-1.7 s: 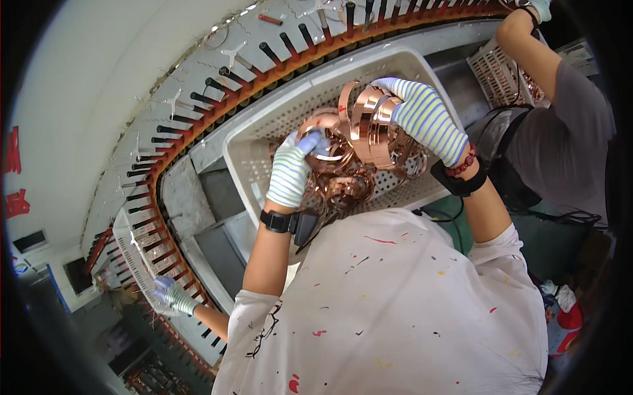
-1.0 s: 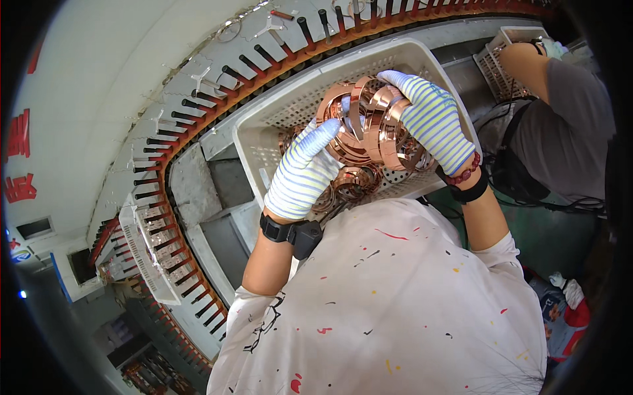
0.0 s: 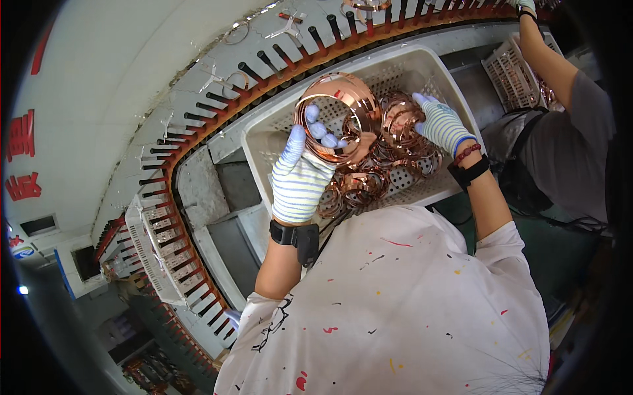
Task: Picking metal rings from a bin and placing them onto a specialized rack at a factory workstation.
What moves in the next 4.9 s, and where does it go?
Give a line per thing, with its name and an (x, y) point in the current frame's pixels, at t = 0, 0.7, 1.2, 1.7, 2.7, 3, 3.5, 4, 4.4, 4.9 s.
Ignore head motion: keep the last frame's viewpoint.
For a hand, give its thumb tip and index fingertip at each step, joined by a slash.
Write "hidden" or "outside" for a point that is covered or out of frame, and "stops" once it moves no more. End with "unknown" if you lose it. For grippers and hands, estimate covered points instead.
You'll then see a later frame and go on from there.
bunch of copper rings: (338, 117) (298, 137) (279, 147) (345, 150) hidden hidden hidden hidden hidden hidden
bunch of copper rings: (366, 8) (305, 29) (262, 45) (397, 137) (411, 163) (430, 122) hidden hidden hidden hidden
bunch of copper rings: hidden hidden hidden hidden hidden hidden (283, 42) (274, 61) (357, 153) (360, 166)
left hand: (296, 130)/(312, 111) (265, 164)/(273, 143) (253, 173)/(261, 150) (309, 128)/(334, 130) (347, 113)/(349, 115) (316, 84)/(324, 89) (253, 34)/(269, 42) (249, 63)/(244, 45) (342, 150)/(344, 134) (350, 162)/(350, 149)
right hand: (418, 117)/(415, 94) outside/(324, 12) (288, 10)/(292, 2) (405, 118)/(392, 107) (420, 150)/(416, 143) (433, 104)/(431, 98) (393, 179)/(394, 177) outside outside outside

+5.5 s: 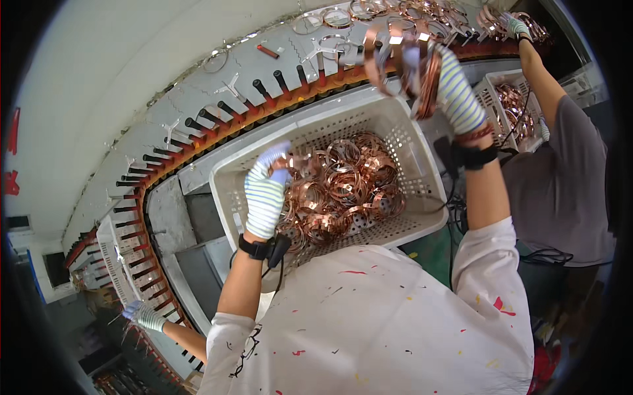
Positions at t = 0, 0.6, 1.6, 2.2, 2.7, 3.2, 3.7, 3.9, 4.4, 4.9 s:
bunch of copper rings: (300, 170) (307, 185) hidden hidden hidden hidden hidden hidden hidden hidden
bunch of copper rings: (401, 69) (394, 140) hidden hidden hidden hidden hidden hidden hidden hidden
three-pronged wire ring holder: hidden (283, 147) (258, 202) (241, 306) (261, 281) hidden hidden hidden hidden hidden
bunch of copper rings: hidden hidden (285, 226) (261, 294) (239, 299) (215, 304) (272, 218) (307, 211) (339, 205) (345, 199)
bunch of copper rings: hidden hidden hidden hidden hidden (454, 52) (417, 24) (423, 21) hidden hidden
left hand: (284, 173)/(287, 152) (294, 161)/(295, 158) (264, 214)/(271, 205) (253, 298)/(254, 295) (278, 275)/(268, 268) (203, 304)/(204, 294) (248, 210)/(244, 186) (287, 193)/(289, 176) (315, 175)/(319, 166) (319, 82)/(319, 65)
right hand: (416, 42)/(406, 44) (403, 117)/(394, 104) (421, 16)/(420, 28) unknown

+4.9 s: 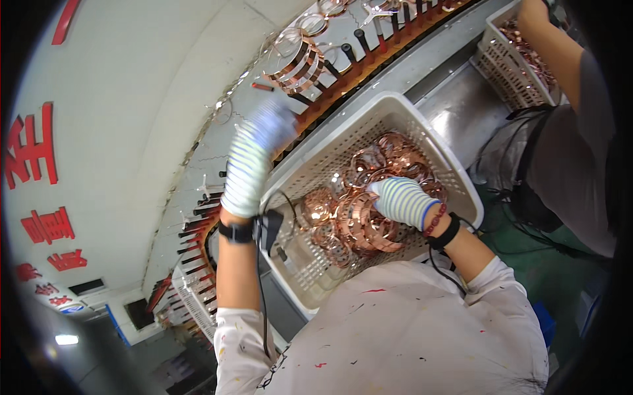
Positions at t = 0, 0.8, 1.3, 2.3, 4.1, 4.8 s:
bunch of copper rings: (295, 64) (325, 178) (334, 238) (338, 204) hidden hidden
bunch of copper rings: hidden (437, 28) (337, 47) (369, 196) hidden hidden
bunch of copper rings: hidden hidden hidden hidden (304, 56) outside
left hand: (288, 142)/(289, 117) (321, 175)/(326, 163) (319, 229)/(325, 215) (336, 198)/(343, 182) (365, 227)/(365, 215) (360, 230)/(361, 218)
right hand: (376, 200)/(378, 197) (445, 21)/(437, 23) (336, 27)/(338, 24) (357, 178)/(348, 170) (319, 50)/(322, 47) outside

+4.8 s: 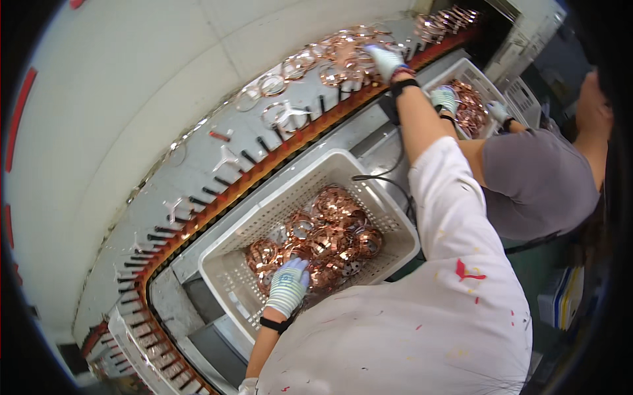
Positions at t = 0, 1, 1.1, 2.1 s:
bunch of copper rings: (351, 54) (321, 270) (322, 270) (320, 247)
left hand: (306, 276)/(304, 266) (306, 259)/(310, 241) (308, 261)/(312, 247) (293, 278)/(285, 260)
right hand: (358, 58)/(357, 51) (305, 244)/(316, 240) (305, 245)/(316, 240) (331, 232)/(333, 225)

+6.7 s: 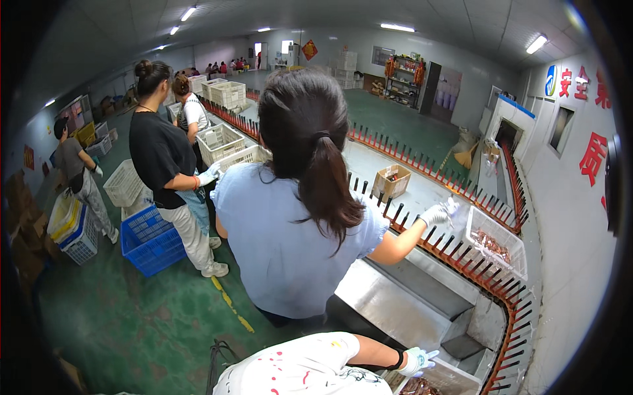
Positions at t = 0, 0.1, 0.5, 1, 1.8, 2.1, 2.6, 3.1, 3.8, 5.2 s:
bunch of copper rings: hidden hidden hidden hidden (514, 307) (529, 299) outside (519, 385) outside hidden
bunch of copper rings: hidden hidden hidden hidden outside (484, 391) hidden outside hidden hidden
left hand: (418, 373)/(432, 363) (417, 373)/(432, 364) (412, 374)/(426, 365) (481, 352)/(484, 347) (510, 310)/(510, 306) (533, 288)/(535, 286) outside (532, 374)/(533, 376) outside unknown

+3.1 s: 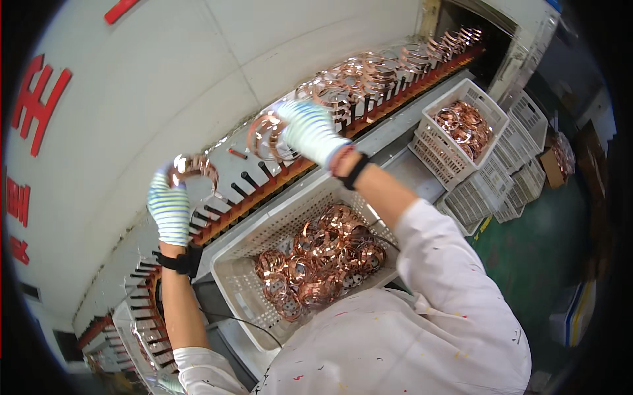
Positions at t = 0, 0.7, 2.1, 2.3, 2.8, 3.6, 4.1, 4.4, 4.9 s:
bunch of copper rings: (193, 178) (272, 136) (327, 56) (363, 103) (407, 205) (409, 205) (409, 206) (405, 199) (407, 200)
bunch of copper rings: (271, 136) (332, 108) (414, 43) (387, 70) (412, 55) (430, 40) (394, 76) (438, 35) (415, 62)
left hand: (171, 178)/(171, 170) (266, 134)/(264, 142) (314, 38)/(314, 28) (347, 82)/(351, 78) (398, 192)/(400, 180) (395, 194)/(397, 185) (396, 198)/(396, 186) (392, 193)/(391, 181) (396, 193)/(393, 181)
right hand: (285, 119)/(281, 111) (352, 100)/(352, 96) (428, 33)/(424, 25) (401, 57)/(400, 59) (432, 35)/(426, 26) (452, 26)/(447, 22) (419, 69)/(417, 67) (454, 31)/(448, 26) (434, 44)/(429, 40)

